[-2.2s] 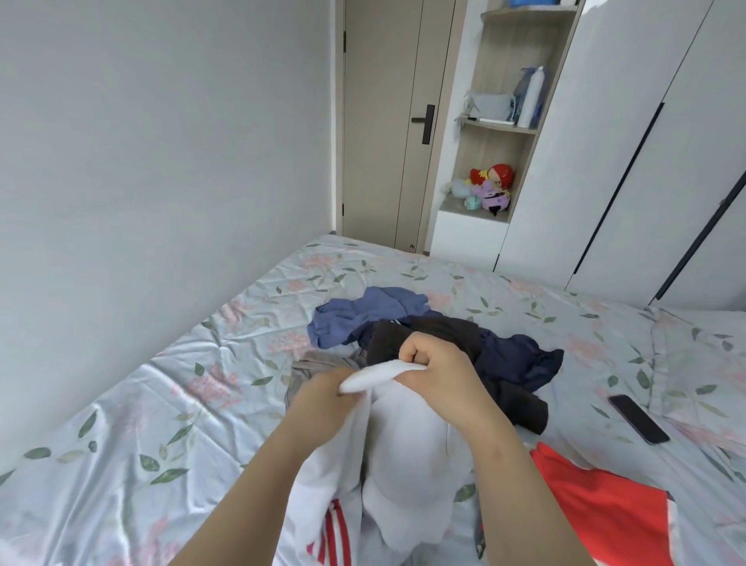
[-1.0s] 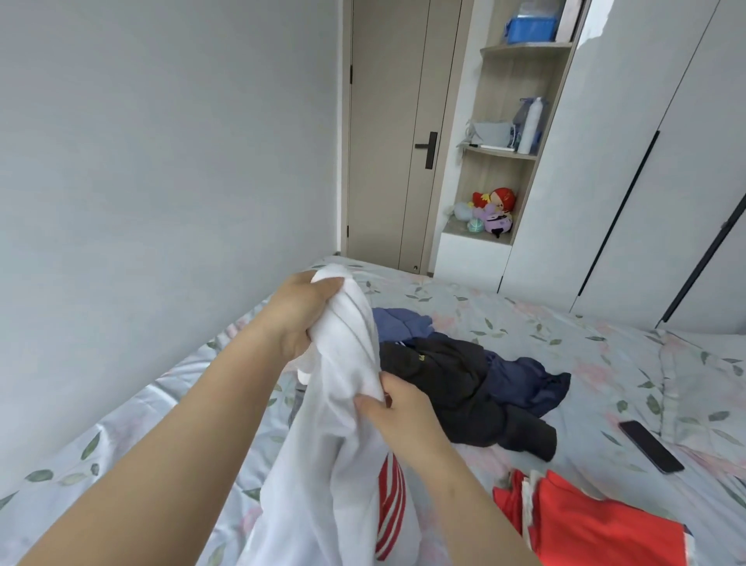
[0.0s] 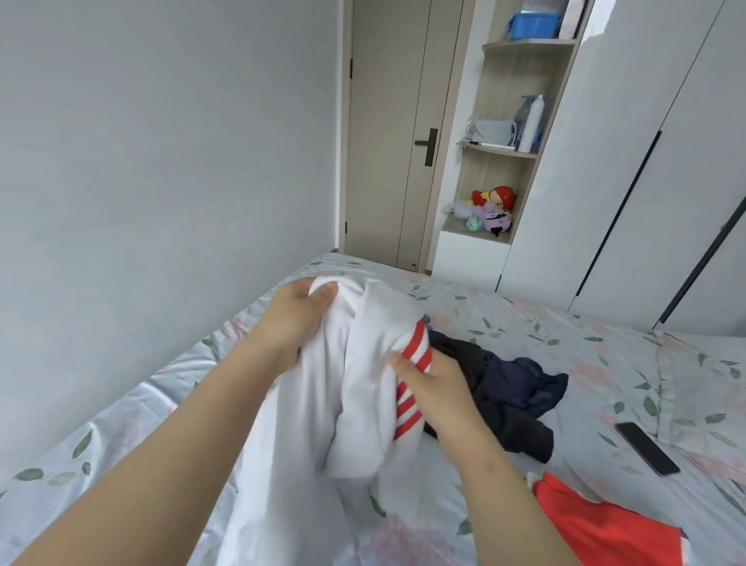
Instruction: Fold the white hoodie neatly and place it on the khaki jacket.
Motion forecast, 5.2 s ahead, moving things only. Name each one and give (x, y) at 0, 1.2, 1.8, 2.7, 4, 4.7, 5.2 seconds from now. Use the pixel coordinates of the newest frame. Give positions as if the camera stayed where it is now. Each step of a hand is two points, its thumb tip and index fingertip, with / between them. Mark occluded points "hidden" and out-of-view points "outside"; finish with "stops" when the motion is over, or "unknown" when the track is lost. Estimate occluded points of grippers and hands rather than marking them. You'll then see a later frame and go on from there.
white hoodie with red stripes: (332, 420) (352, 462) (374, 473) (381, 475) (361, 446) (372, 459) (378, 472)
left hand: (332, 281)/(346, 286) (378, 362)/(378, 351) (306, 383)/(311, 382) (325, 402)/(330, 389) (359, 258)/(367, 246) (354, 333)/(367, 339) (338, 370)/(336, 352)
right hand: (385, 352)/(388, 347) (422, 360)/(407, 357) (469, 369)/(448, 352) (451, 389)/(450, 384) (356, 384)/(354, 372) (391, 402)/(390, 398) (419, 388)/(420, 370)

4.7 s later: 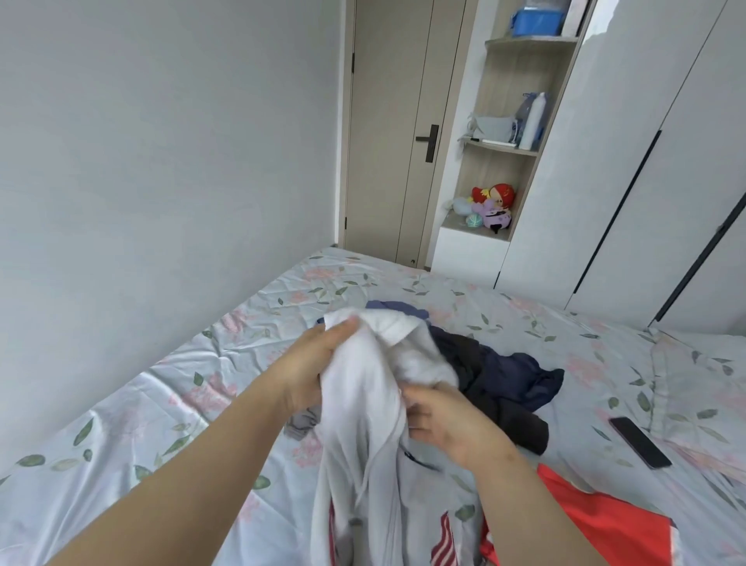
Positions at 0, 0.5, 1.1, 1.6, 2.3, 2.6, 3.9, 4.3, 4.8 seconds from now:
white hoodie with red stripes: (373, 443) (378, 456) (372, 435) (264, 411) (147, 505) (253, 396) (289, 448) (290, 459) (283, 460)
left hand: (356, 322)/(369, 327) (340, 357)/(338, 340) (311, 347)/(330, 313) (188, 191)/(199, 191) (141, 305)/(165, 285) (242, 276)/(257, 255) (274, 531)/(282, 497) outside/(270, 542) (213, 557)/(241, 527)
right hand: (392, 388)/(390, 386) (419, 376)/(421, 359) (432, 342)/(425, 298) (437, 203)/(428, 222) (331, 318)/(312, 315) (364, 289)/(374, 276) (437, 479)/(462, 471) outside outside

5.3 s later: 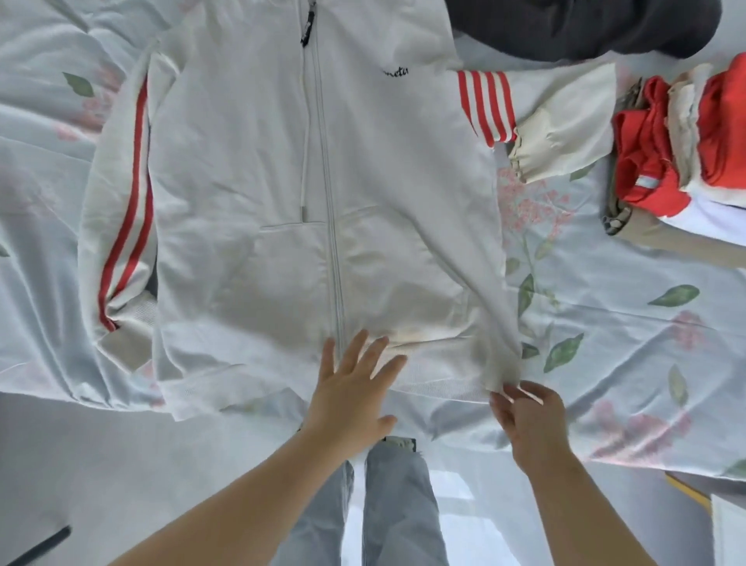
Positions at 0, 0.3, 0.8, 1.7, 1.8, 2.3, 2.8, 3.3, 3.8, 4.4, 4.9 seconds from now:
white hoodie with red stripes: (326, 181) (330, 195) (332, 190) (308, 199) (297, 202) (256, 204) (299, 200) (305, 196) (310, 195) (306, 179) (265, 152)
left hand: (396, 402)/(399, 341) (366, 380)/(380, 353) (313, 410)/(323, 382) (150, 379)/(168, 371) (121, 377)/(135, 370) (74, 392)/(74, 373) (104, 398)/(121, 367) (163, 431)/(165, 398) (155, 407)/(147, 388) (125, 296)/(101, 293) outside
right hand: (510, 407)/(517, 379) (516, 382)/(520, 352) (488, 404)/(482, 367) (346, 425)/(332, 364) (340, 425)/(319, 357) (336, 342)/(322, 307) (368, 404)/(354, 380) (358, 406)/(353, 405) (350, 383)/(338, 343) (255, 277)/(258, 255) (193, 228)/(205, 209)

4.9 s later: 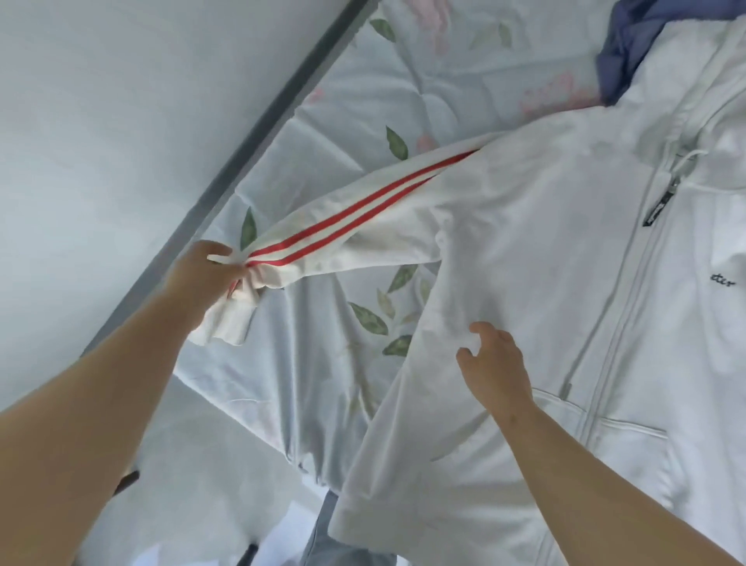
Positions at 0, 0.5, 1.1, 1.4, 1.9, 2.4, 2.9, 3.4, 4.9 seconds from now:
white hoodie with red stripes: (594, 327) (589, 321) (714, 337) (664, 347) (613, 342) (630, 327) (624, 331) (640, 334) outside
left hand: (246, 268)/(231, 251) (232, 232)/(244, 221) (435, 157)/(457, 154) (558, 270)/(559, 275) (523, 248)/(516, 263) (540, 257)/(533, 260) (479, 256)/(483, 251) (704, 311)/(720, 269) outside
right hand: (464, 347)/(470, 322) (439, 329)/(445, 309) (547, 196)/(548, 165) outside (703, 331)/(700, 343) outside outside outside unknown

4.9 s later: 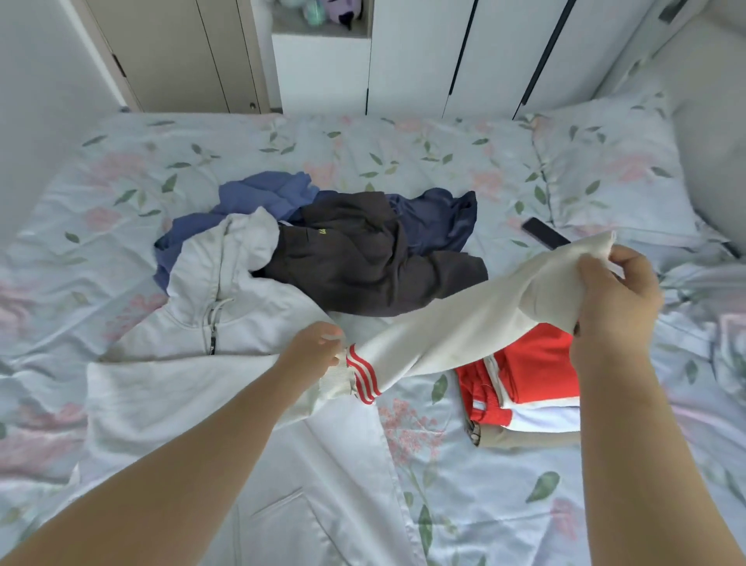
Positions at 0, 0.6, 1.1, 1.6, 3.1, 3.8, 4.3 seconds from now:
white hoodie with red stripes: (239, 408) (225, 421) (241, 421) (248, 410) (194, 429) (219, 426) (228, 423)
left hand: (337, 341)/(342, 331) (333, 359)/(341, 355) (360, 381)/(367, 377) (352, 382)/(356, 378) (121, 379)/(145, 394) (109, 406)/(106, 418) (199, 401)/(197, 371)
right hand: (589, 256)/(592, 249) (516, 341)/(504, 334) (442, 373)/(453, 354) (462, 370)/(469, 379) (243, 314)/(237, 329) (277, 390)/(270, 394) (259, 393)/(265, 373)

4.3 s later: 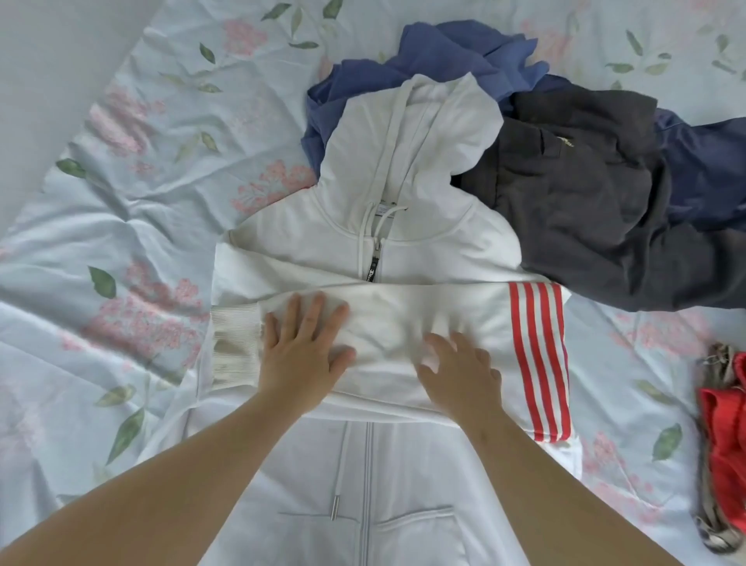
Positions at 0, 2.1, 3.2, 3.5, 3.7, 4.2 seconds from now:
white hoodie with red stripes: (373, 385) (376, 321) (370, 401) stops
left hand: (350, 348)/(341, 297) (379, 282)/(353, 230) (313, 341)/(318, 317) (317, 306)/(325, 303) (313, 316)/(305, 292) (331, 298)/(329, 270)
right hand: (420, 359)/(425, 330) (447, 93)/(450, 91) (445, 364)/(444, 348) (425, 331)/(426, 319) (458, 322)/(463, 303) (454, 317)/(455, 292)

